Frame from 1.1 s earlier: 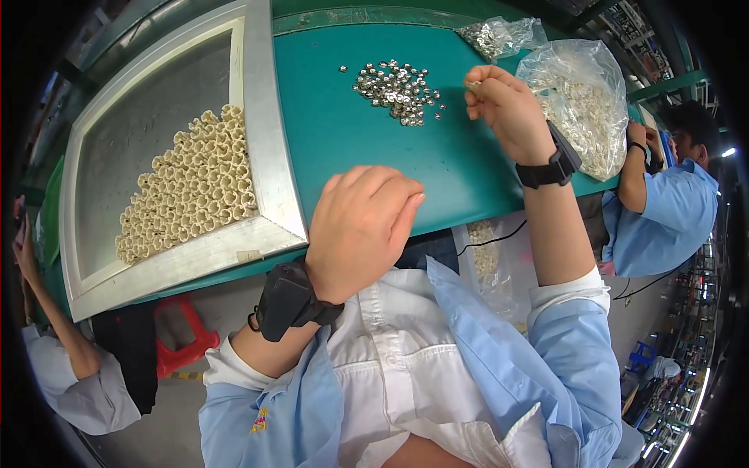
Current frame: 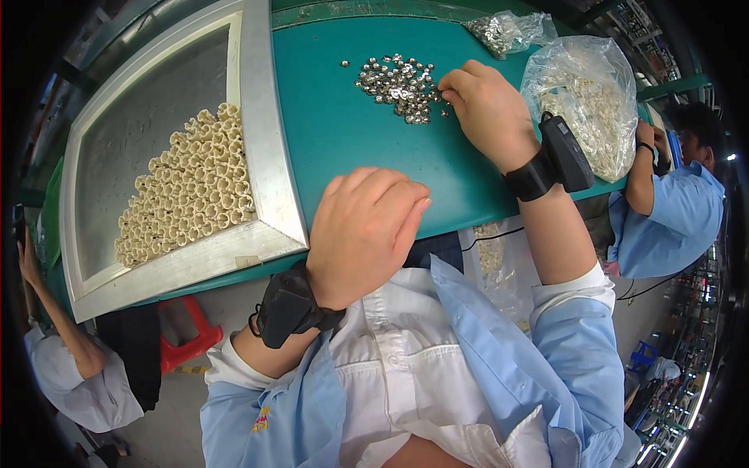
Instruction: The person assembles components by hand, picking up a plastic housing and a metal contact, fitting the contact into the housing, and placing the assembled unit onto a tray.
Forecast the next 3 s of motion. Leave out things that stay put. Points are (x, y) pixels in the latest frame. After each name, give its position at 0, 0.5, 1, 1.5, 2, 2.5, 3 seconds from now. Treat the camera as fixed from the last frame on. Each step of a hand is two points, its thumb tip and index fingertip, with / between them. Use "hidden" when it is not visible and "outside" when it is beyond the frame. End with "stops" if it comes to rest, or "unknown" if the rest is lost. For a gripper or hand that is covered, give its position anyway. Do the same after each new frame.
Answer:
cream plastic housing: hidden (446, 136) (419, 178) (418, 183) (399, 171) (401, 177) (406, 185)
small round metal contact: hidden hidden hidden hidden (427, 154) (411, 175) hidden
right hand: (453, 91)/(452, 85) (441, 106)/(434, 111) (418, 142)/(408, 143) (426, 145)/(419, 141) (435, 155)/(422, 143) (421, 173)/(413, 160) (415, 181)/(414, 164)

